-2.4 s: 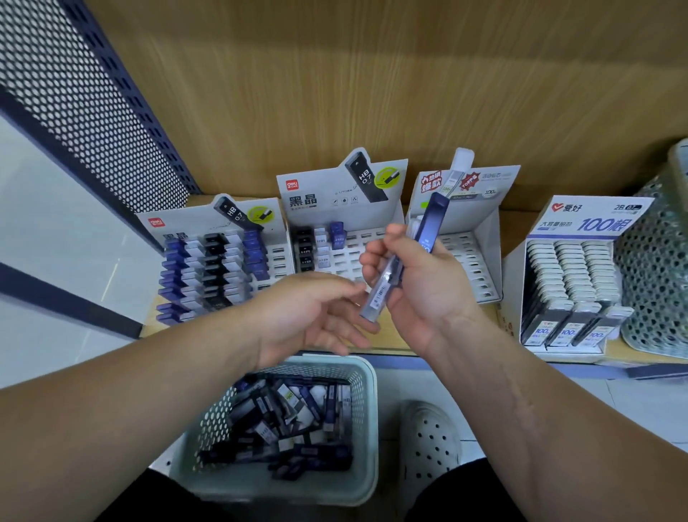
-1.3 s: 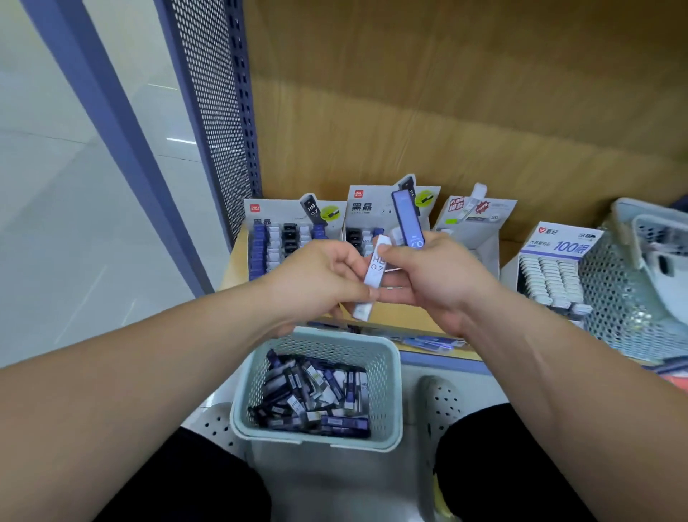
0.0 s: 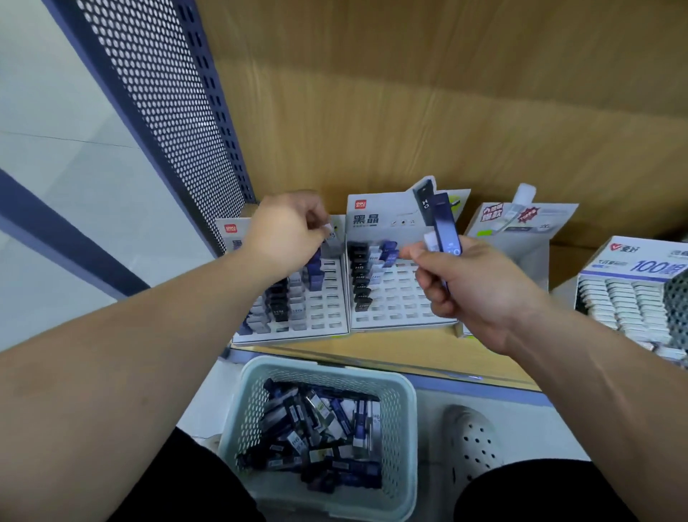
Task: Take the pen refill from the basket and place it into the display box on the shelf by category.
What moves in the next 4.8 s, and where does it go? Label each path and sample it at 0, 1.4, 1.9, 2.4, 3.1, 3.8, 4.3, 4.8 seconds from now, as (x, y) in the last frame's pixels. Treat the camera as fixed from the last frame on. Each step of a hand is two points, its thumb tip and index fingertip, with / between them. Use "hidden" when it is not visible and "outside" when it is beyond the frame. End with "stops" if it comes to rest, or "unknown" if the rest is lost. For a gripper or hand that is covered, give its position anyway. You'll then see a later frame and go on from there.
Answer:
clear refill case: (432, 243) (418, 255) (412, 244) (400, 249) (383, 280) (382, 283) hidden hidden
blue refill case: (445, 226) (430, 241) (460, 234) (465, 244) (490, 247) (485, 246) (452, 250) (354, 241)
left hand: (326, 227)/(324, 226) (373, 229)/(372, 247) (392, 221)/(391, 224) (380, 234)/(376, 225) (379, 270)/(384, 275) (374, 274)/(378, 280) (415, 221)/(428, 221) (314, 251)/(316, 257)
right hand: (410, 250)/(402, 258) (404, 279)/(388, 268) (421, 235)/(410, 249) (438, 258)/(433, 265) (482, 232)/(457, 255) (477, 230)/(452, 253) (451, 233)/(437, 258) (379, 233)/(369, 228)

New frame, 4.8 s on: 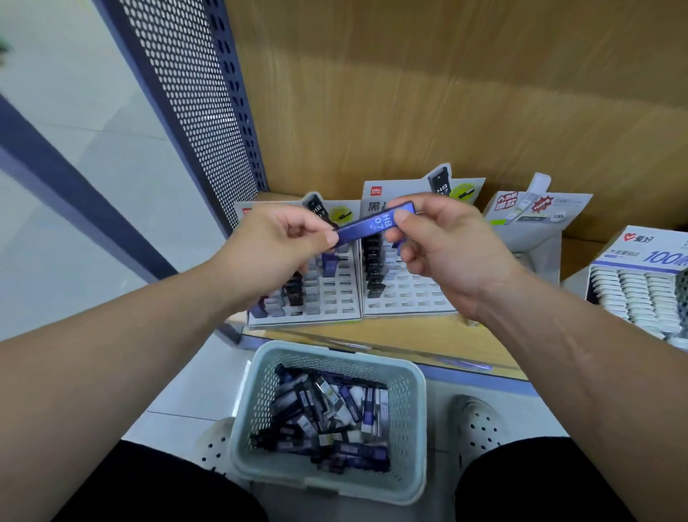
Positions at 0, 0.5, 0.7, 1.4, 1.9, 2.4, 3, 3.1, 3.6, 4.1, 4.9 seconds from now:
blue refill case: (372, 224) (342, 257) (334, 264) (328, 272) stops
left hand: (332, 233)/(335, 239) (269, 292)/(260, 249) (270, 287)/(258, 245) (270, 288)/(260, 242) (269, 291)/(260, 244) (224, 336)/(208, 348) (223, 445)/(227, 425) (232, 442)/(240, 424) (238, 436)/(242, 429) (226, 447)/(237, 438) (225, 440)/(232, 439)
right hand: (397, 216)/(388, 211) (355, 242)/(351, 222) (344, 259)/(345, 251) (338, 260)/(335, 260) (343, 257)/(339, 257) (348, 403)/(360, 402) (332, 429)/(357, 449) (329, 424)/(350, 438) (295, 431)/(326, 431) (301, 467)/(314, 446) (294, 459)/(300, 389)

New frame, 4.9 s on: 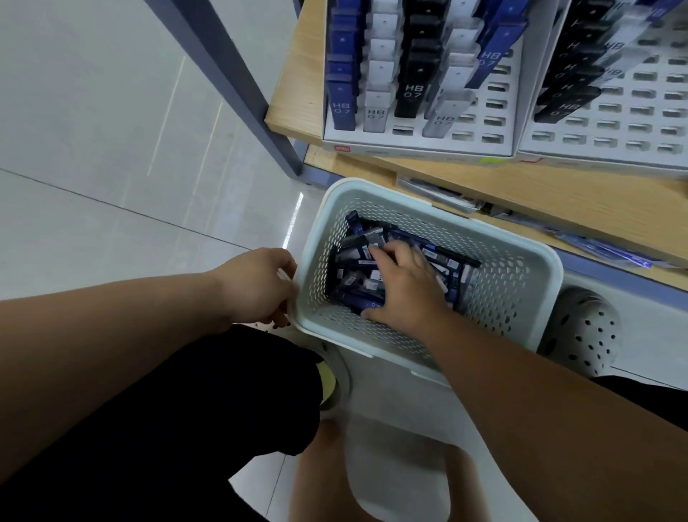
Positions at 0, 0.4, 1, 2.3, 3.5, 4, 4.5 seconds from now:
pale green plastic basket: (425, 282) (424, 282) (424, 280) (425, 286) (424, 297) stops
bunch of refill cases: hidden hidden hidden hidden (407, 330) (408, 329) (418, 302)
right hand: (359, 315)/(373, 244) (356, 310)/(395, 221) (345, 303)/(356, 241) (367, 321)/(367, 286) (392, 345)/(395, 287) (391, 344)/(391, 291) (395, 316)/(412, 258)

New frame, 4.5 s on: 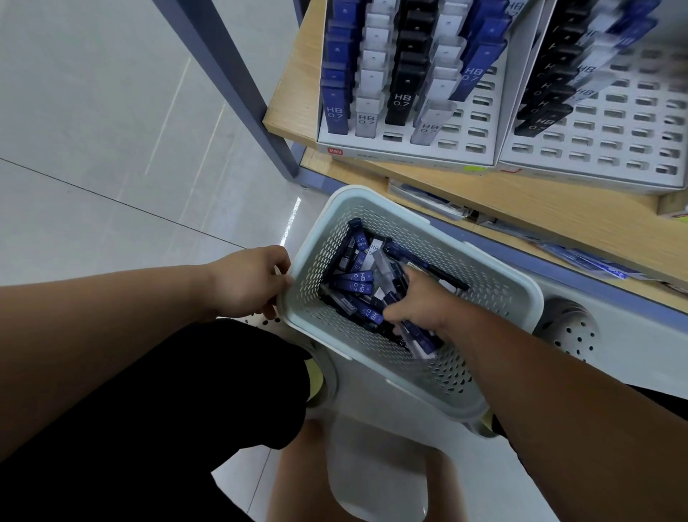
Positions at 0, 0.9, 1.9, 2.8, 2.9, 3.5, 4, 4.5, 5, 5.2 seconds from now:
bunch of refill cases: (405, 305) (379, 298) (503, 294) outside outside outside outside outside outside outside
blue refill case: hidden hidden (395, 225) outside outside outside outside outside outside outside
blue refill case: hidden hidden (432, 261) outside outside outside outside outside outside outside
blue refill case: hidden hidden (501, 321) outside outside outside outside outside outside outside
left hand: (288, 276)/(287, 280) (289, 277)/(288, 281) (419, 236)/(404, 245) outside outside outside outside outside outside outside
right hand: (382, 317)/(401, 262) (353, 296)/(366, 281) (443, 288)/(453, 279) outside outside outside outside outside outside outside

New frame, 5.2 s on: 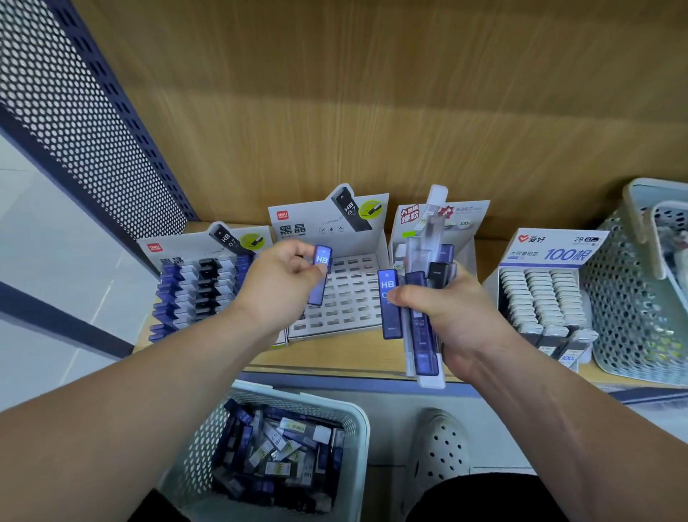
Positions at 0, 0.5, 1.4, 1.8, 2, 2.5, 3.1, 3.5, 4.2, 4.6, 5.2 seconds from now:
bunch of refill cases: (425, 301) (428, 297) (436, 291) (434, 293) (435, 292) (419, 294) (435, 295) (440, 295) (437, 294) (420, 289) (344, 289)
blue refill case: (319, 274) (325, 257) (325, 268) (325, 268) hidden hidden hidden hidden hidden hidden (320, 269)
blue refill case: (389, 305) (394, 295) (403, 289) (400, 290) (402, 291) (384, 294) (331, 270) (331, 271) (331, 277) hidden hidden
clear refill case: (409, 338) (412, 331) (418, 328) (416, 329) (418, 329) (404, 333) (418, 325) (424, 326) (421, 326) (399, 320) (309, 319)
blue refill case: (421, 324) (425, 317) (430, 313) (429, 314) (430, 314) (415, 317) (431, 313) (435, 313) (432, 312) (414, 306) (331, 308)
left hand: (321, 264)/(326, 260) (317, 246)/(319, 238) (318, 269)/(321, 267) (319, 265)/(322, 266) (330, 256)/(334, 254) (379, 273)/(386, 263) (323, 263)/(324, 259) (318, 266)/(325, 268) (320, 269)/(327, 273) (347, 265)/(350, 274) (315, 340)/(313, 354)
right hand: (385, 300)/(396, 276) (388, 291)/(397, 268) (395, 287)/(405, 264) (393, 288)/(405, 265) (394, 288)/(405, 264) (380, 291)/(389, 268) (398, 282)/(407, 266) (401, 283)/(409, 266) (398, 283)/(406, 268) (383, 274)/(397, 259) (301, 271)/(318, 257)

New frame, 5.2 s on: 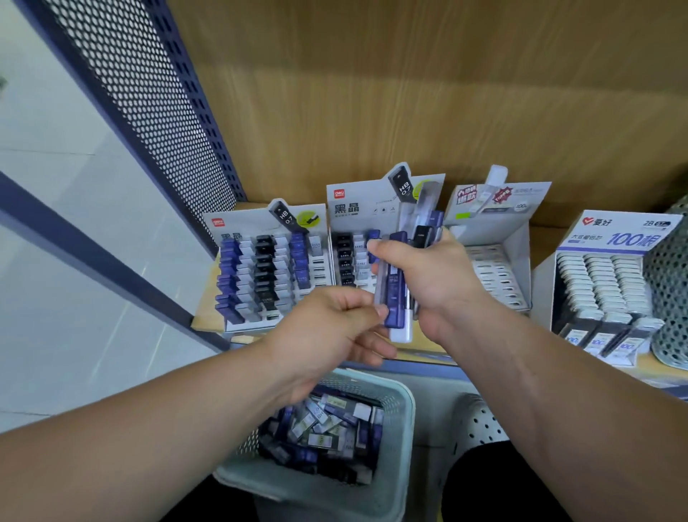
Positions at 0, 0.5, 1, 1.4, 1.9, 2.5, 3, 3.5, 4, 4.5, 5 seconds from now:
bunch of refill cases: (410, 264) (392, 260) (395, 259) (417, 262) (435, 259) (438, 262) (445, 253) (434, 251) (425, 250) (411, 253) (393, 258)
clear refill case: (382, 290) (334, 283) (331, 246) (304, 237) (313, 243) (317, 246) (318, 250) (317, 248) (317, 248) hidden hidden
blue refill case: (396, 282) (380, 278) (385, 272) (408, 274) (426, 271) (430, 274) (435, 267) (417, 260) (397, 249) (359, 252) (333, 257)
left hand: (385, 310)/(386, 323) (317, 299)/(331, 270) (315, 255)/(324, 237) (296, 220)/(295, 216) (307, 235)/(307, 239) (312, 237)/(316, 238) (299, 249)/(317, 237) (426, 294)/(404, 282) (400, 282)/(393, 272) (350, 285)/(342, 269) (319, 275)/(360, 246)
right hand: (368, 246)/(383, 233) (352, 252)/(367, 238) (358, 242)/(363, 235) (379, 245)/(387, 238) (395, 241)/(407, 233) (398, 240)/(408, 234) (408, 234)/(422, 225) (393, 230)/(407, 224) (381, 213)/(390, 218) (370, 224)/(379, 222) (351, 229)/(358, 236)

